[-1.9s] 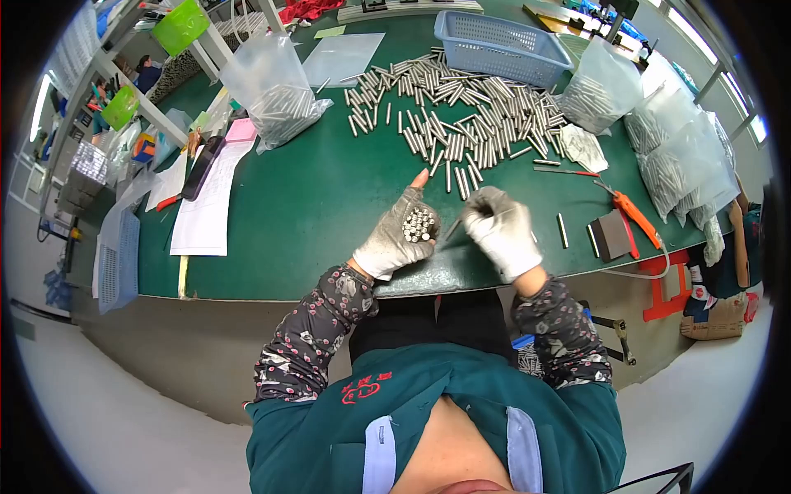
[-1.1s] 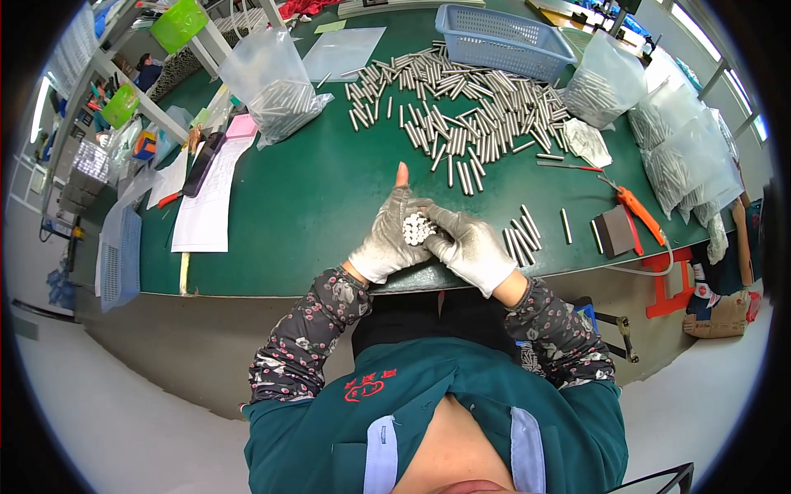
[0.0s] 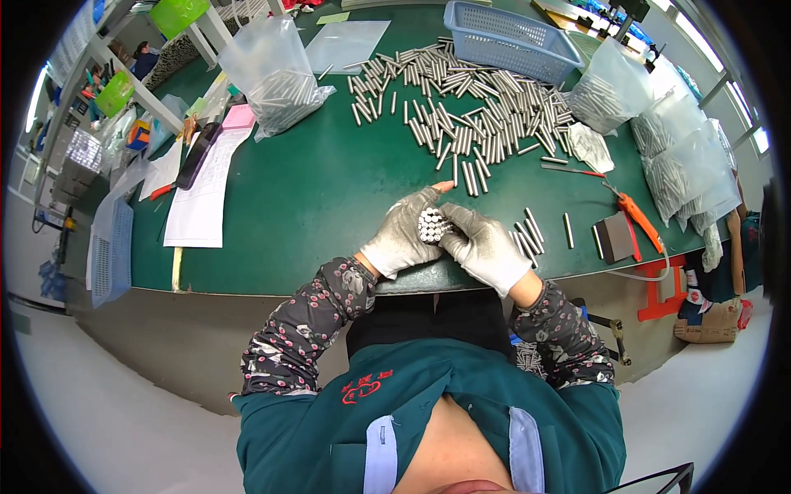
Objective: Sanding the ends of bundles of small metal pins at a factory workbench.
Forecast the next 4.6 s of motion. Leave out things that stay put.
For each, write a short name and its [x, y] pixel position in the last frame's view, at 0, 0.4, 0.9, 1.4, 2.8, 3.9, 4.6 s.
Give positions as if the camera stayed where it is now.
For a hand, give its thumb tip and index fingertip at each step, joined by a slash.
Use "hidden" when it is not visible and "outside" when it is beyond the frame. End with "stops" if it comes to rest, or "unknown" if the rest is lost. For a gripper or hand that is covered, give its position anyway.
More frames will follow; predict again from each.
bundle of metal pins: [431, 226] [431, 231] [432, 230] [439, 226] [424, 215] [427, 213] [419, 197]
left hand: [450, 249]/[452, 188] [449, 246]/[445, 178] [448, 246]/[448, 196] [444, 246]/[444, 206] [440, 243]/[428, 170] [444, 237]/[435, 196] [433, 224]/[426, 184]
right hand: [443, 238]/[444, 208] [439, 224]/[439, 210] [445, 221]/[440, 214] [452, 206]/[457, 196] [438, 216]/[442, 186] [442, 198]/[419, 193] [461, 221]/[448, 210]

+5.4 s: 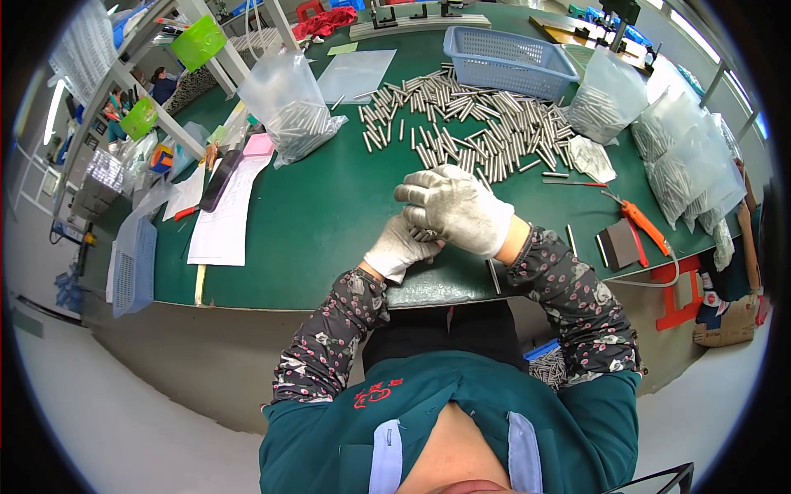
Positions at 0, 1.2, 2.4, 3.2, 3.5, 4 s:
single metal pin: [494, 277] [439, 261] hidden hidden hidden hidden
left hand: [443, 249]/[439, 220] [439, 237]/[433, 202] [440, 245]/[436, 219] [442, 240]/[437, 209] [442, 244]/[440, 222] [442, 244]/[437, 209]
right hand: [425, 223]/[414, 214] [456, 291]/[450, 286] [432, 218]/[422, 210] [453, 215]/[445, 209] [426, 219]/[414, 216] [483, 232]/[476, 231]

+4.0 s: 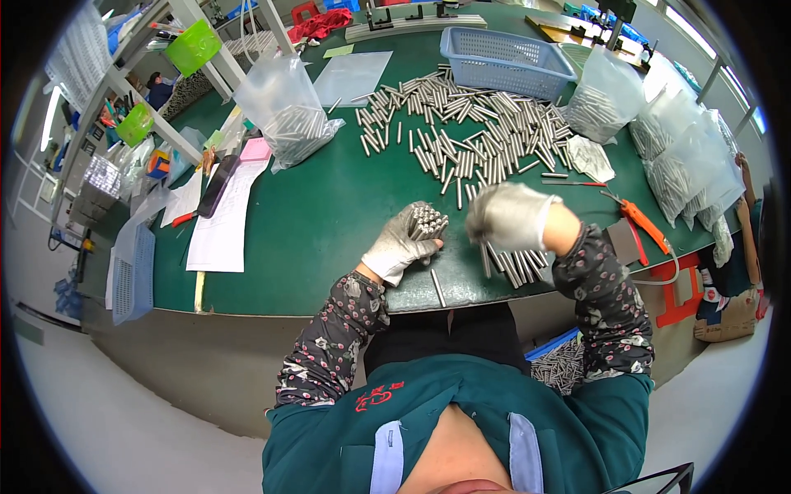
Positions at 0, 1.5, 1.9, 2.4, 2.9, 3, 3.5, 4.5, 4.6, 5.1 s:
single metal pin: hidden hidden hidden hidden [472, 197] [495, 240] [515, 270] [515, 270] [515, 270] hidden
single metal pin: hidden hidden hidden hidden hidden hidden hidden [496, 257] [508, 273] [512, 271]
right hand: [484, 234]/[477, 234] [522, 281]/[514, 265] [484, 233]/[479, 220] [431, 209]/[434, 205] [482, 179]/[483, 178] [493, 213]/[492, 212] [454, 211]/[451, 203] [496, 231]/[495, 229] [505, 244]/[503, 243] [458, 232]/[455, 215]

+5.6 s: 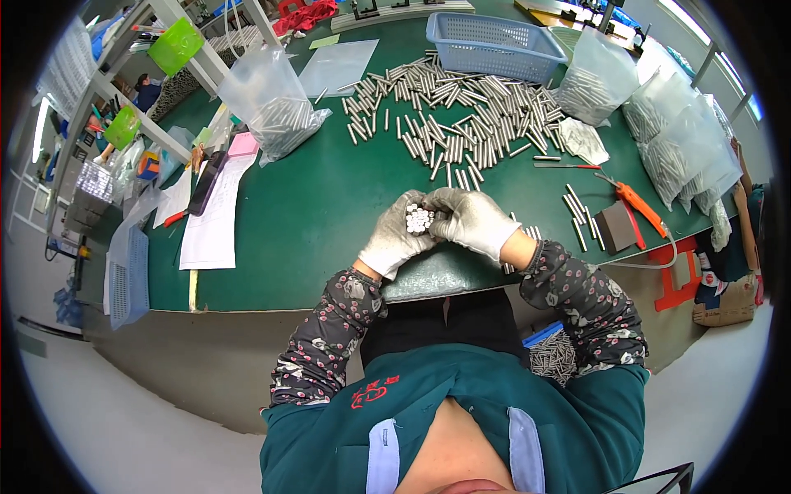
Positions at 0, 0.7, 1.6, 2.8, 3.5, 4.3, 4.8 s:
dark sanding block: [619, 227] [619, 227] [619, 227] [619, 227] [614, 224] [582, 203] [571, 195]
right hand: [429, 225]/[426, 206] [512, 200]/[506, 179] [434, 228]/[430, 216] [565, 217]/[561, 215] [605, 228]/[619, 205] [572, 215]/[582, 187] [562, 187]/[562, 177]

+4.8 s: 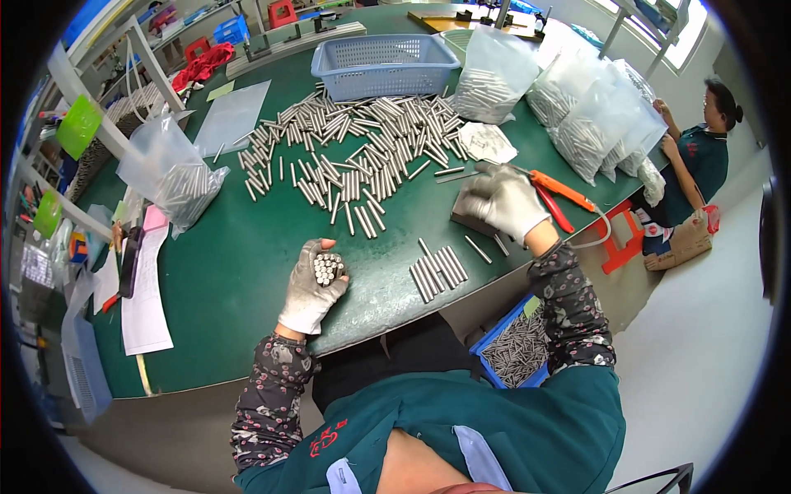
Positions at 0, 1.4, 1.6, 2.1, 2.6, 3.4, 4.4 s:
bundle of metal pins: [328, 268] [343, 262] stops
dark sanding block: [476, 207] hidden [456, 211] stops
small flat file with red handle: [471, 174] [369, 221] [360, 239] [353, 250] [352, 245] [364, 226] [384, 223]
left hand: [343, 281]/[329, 245] [355, 280]/[336, 236] [355, 279]/[335, 233] [356, 278]/[321, 223] [356, 280]/[313, 218] [356, 282]/[321, 219] [357, 283]/[335, 224]
right hand: [470, 196]/[470, 186] [369, 224]/[374, 219] [360, 230]/[364, 225] [358, 234]/[361, 227] [362, 230]/[367, 225] [365, 225]/[368, 222] [382, 227]/[385, 223]

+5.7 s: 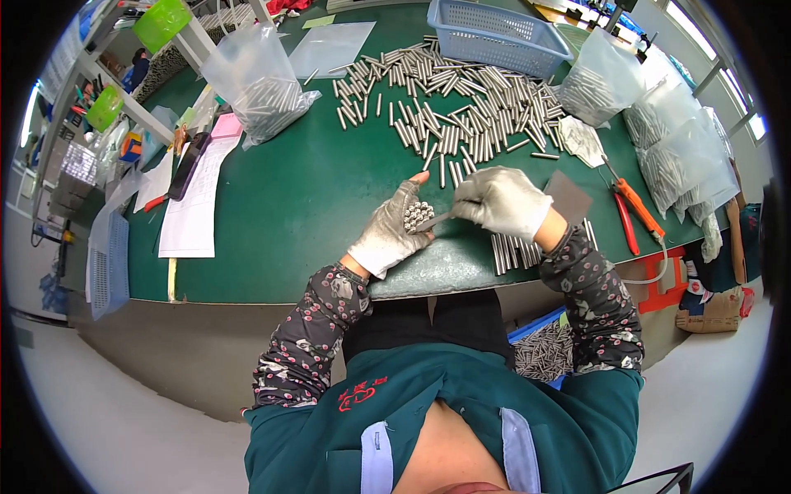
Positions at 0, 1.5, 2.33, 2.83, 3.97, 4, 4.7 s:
small flat file with red handle: [449, 215] [443, 203] [468, 184] [454, 201] [467, 191] [473, 189] [577, 169]
left hand: [426, 240]/[424, 174] [429, 242]/[413, 165] [426, 245]/[418, 169] [427, 245]/[416, 167] [427, 246]/[416, 169] [429, 246]/[418, 168] [434, 256]/[432, 181]
right hand: [458, 209]/[461, 202] [455, 190]/[461, 183] [471, 183]/[477, 177] [458, 198]/[462, 195] [460, 194]/[464, 191] [467, 190]/[472, 187] [585, 171]/[582, 161]

